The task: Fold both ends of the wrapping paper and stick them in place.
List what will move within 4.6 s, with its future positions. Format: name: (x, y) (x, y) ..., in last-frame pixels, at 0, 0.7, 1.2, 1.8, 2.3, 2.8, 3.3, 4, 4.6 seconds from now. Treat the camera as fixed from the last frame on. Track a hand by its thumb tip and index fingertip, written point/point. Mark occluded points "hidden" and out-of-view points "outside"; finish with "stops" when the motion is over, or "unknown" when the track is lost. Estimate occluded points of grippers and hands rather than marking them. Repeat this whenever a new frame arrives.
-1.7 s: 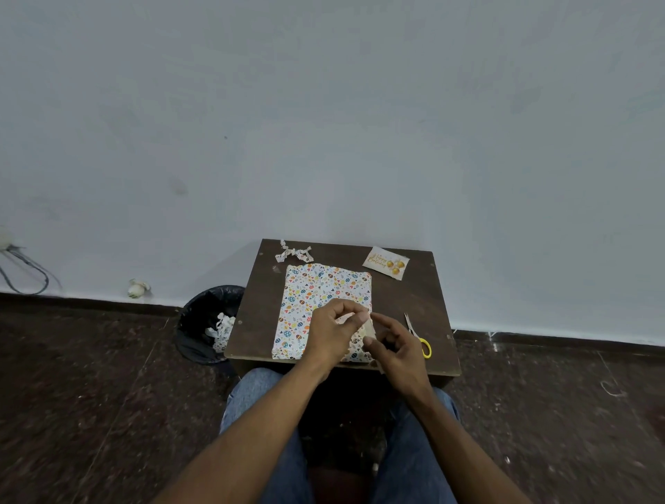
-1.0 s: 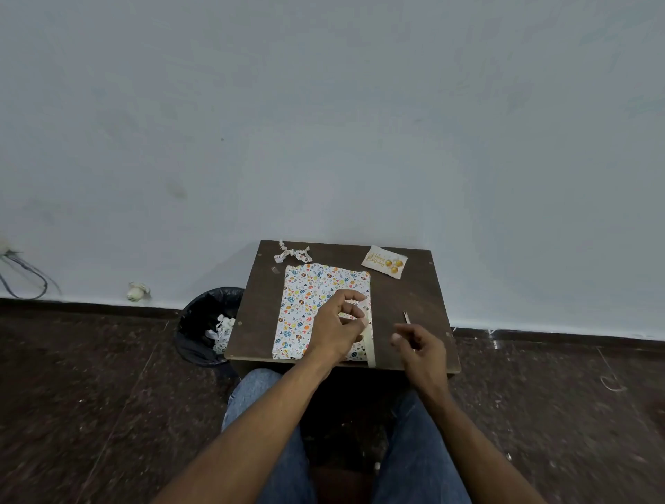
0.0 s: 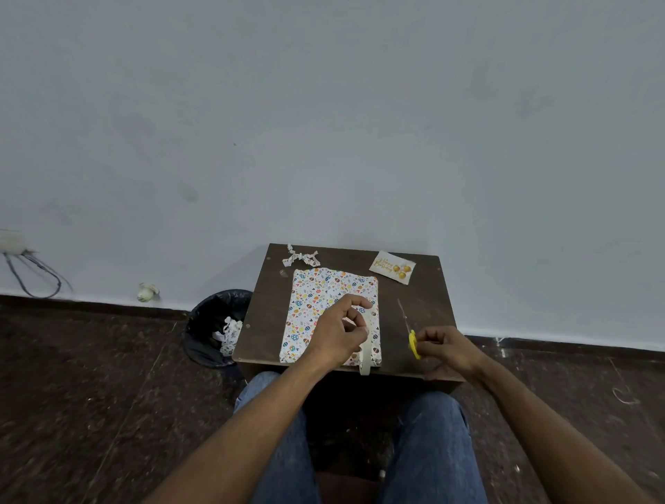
yellow-handled scissors: (410, 333) (393, 343) (394, 345) (416, 342) (425, 344) stops
roll of clear tape: (366, 351) (366, 356) (367, 358) (369, 355) (370, 355) (373, 334) (382, 328) (406, 313) (407, 316)
left hand: (360, 330)/(372, 307) (364, 334)/(374, 313) (365, 336)/(374, 312) (363, 334)/(373, 304) (372, 330)/(370, 297) (369, 333)/(356, 289) (364, 341)/(360, 298) (347, 343)/(356, 312) (341, 348)/(354, 321)
right hand: (415, 349)/(414, 353) (400, 357)/(414, 353) (401, 359)/(414, 355) (416, 350)/(442, 366) (426, 361)/(437, 371) (379, 310)/(388, 333) (381, 310)/(383, 321) (400, 324)/(399, 325) (352, 328)/(353, 337)

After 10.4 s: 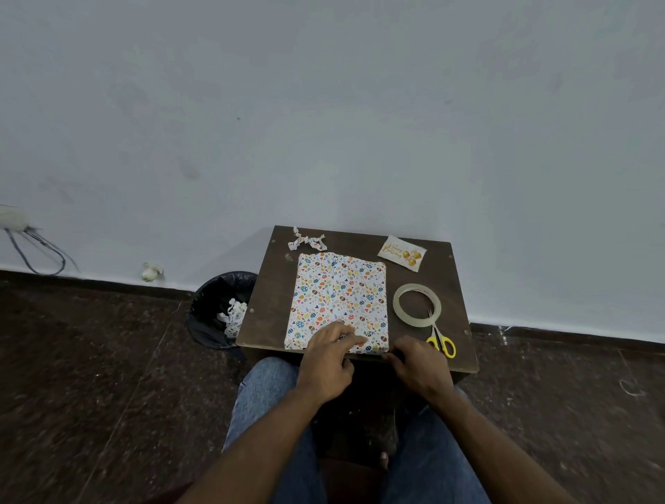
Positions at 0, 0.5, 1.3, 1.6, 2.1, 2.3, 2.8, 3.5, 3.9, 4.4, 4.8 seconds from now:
right hand: (384, 350)/(392, 355) (389, 353)/(392, 356) (390, 354)/(387, 351) (388, 352)/(387, 351) (388, 352)/(392, 354) (390, 351)/(393, 352) (390, 347)/(392, 346) (387, 343)/(387, 337) (387, 341)/(392, 329) (408, 345)/(397, 329) (407, 344)/(396, 332)

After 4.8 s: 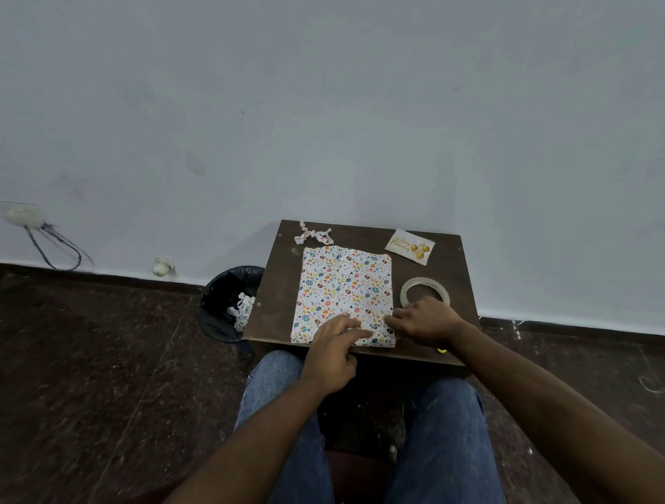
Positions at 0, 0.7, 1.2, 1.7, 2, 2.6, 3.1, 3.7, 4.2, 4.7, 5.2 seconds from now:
roll of clear tape: (425, 296) (424, 297) (396, 302) (377, 310) (380, 310) (380, 309) (376, 316) (382, 312) (373, 320) (379, 308) (376, 305)
left hand: (346, 358)/(368, 331) (349, 358)/(368, 333) (367, 310)/(369, 312) (370, 310)/(382, 311) (376, 320)/(386, 309) (368, 302)/(379, 308) (360, 294)/(372, 308) (365, 301)/(381, 306) (360, 294)/(369, 317) (363, 292)/(378, 297) (378, 296)/(384, 302)
right hand: (415, 339)/(403, 326) (425, 314)/(421, 311) (391, 318)/(392, 321) (376, 334)/(371, 328) (377, 328)/(374, 325) (376, 330)/(372, 322) (377, 349)/(371, 337) (385, 346)/(372, 313) (381, 347)/(367, 339) (381, 336)/(374, 318) (376, 314)/(370, 303)

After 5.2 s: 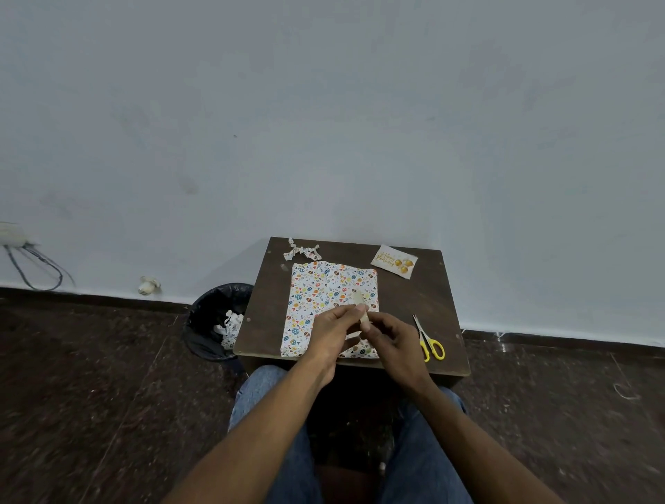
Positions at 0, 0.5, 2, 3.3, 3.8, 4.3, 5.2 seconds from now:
roll of clear tape: (363, 315) (359, 314) (380, 325) (371, 328) (376, 330) (378, 330) (371, 336)
left hand: (364, 307)/(371, 313) (362, 314)/(368, 307) (360, 327)/(363, 331) (362, 316)/(366, 316) (371, 316)/(374, 318) (370, 316)/(375, 320) (364, 315)/(364, 296)
right hand: (363, 324)/(357, 314) (359, 329)/(355, 316) (367, 339)/(365, 331) (365, 330)/(366, 311) (371, 323)/(377, 307) (370, 322)/(374, 311) (385, 333)/(383, 320)

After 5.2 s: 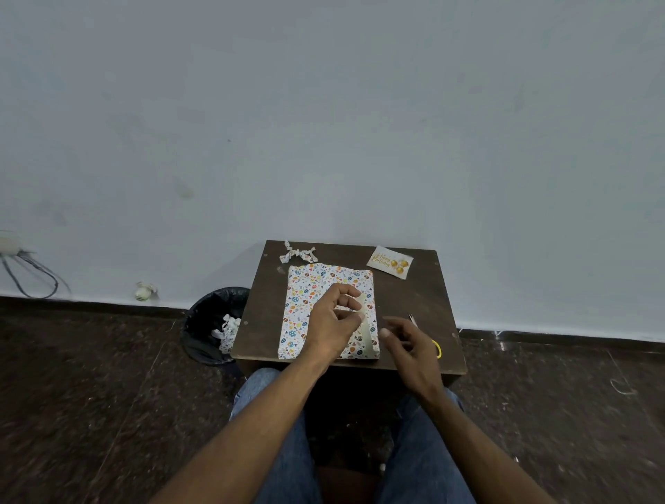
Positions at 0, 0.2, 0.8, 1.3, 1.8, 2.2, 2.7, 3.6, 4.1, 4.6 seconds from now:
yellow-handled scissors: (429, 342) (420, 339) (414, 346) (398, 336) (386, 342) stops
roll of clear tape: (368, 337) (366, 337) (365, 340) (359, 342) (360, 349) (363, 349) stops
left hand: (360, 315)/(360, 297) (358, 316)/(360, 298) (359, 319)/(361, 302) (353, 319)/(358, 303) (358, 329)/(362, 311) stops
right hand: (381, 333)/(379, 321) (421, 340)/(420, 342) (411, 351)/(422, 360) (400, 346)/(404, 348) (391, 356)/(401, 350) (393, 354)/(405, 347) (394, 355)/(403, 342) (395, 350)/(410, 343) (394, 349)/(407, 344) (394, 355)/(409, 351)

